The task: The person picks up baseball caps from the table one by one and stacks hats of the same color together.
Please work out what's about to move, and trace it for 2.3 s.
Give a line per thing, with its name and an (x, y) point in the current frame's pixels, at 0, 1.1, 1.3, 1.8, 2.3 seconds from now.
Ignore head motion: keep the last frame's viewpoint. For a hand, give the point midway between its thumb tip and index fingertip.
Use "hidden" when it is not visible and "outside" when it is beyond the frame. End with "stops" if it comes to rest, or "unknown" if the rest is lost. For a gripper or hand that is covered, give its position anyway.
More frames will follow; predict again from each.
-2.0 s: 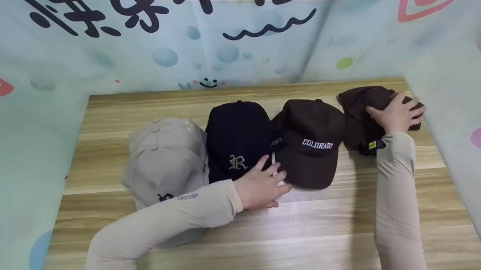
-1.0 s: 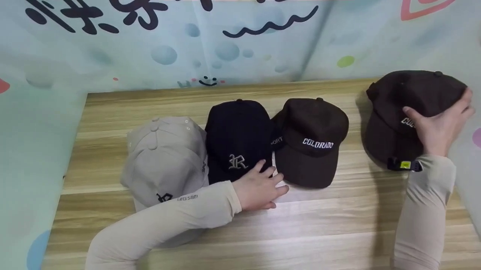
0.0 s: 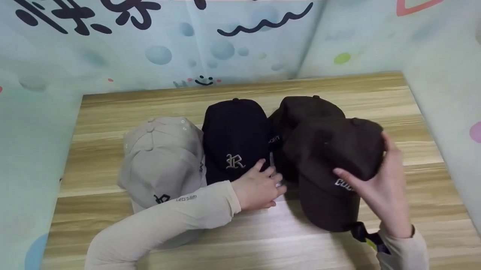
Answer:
brown COLORADO baseball cap: (334, 167) (310, 149) (310, 150) (307, 147) hidden
left hand: (278, 192) (275, 195) (278, 194) (289, 198) unknown
right hand: (361, 147) (327, 122) (319, 121) (308, 105) unknown

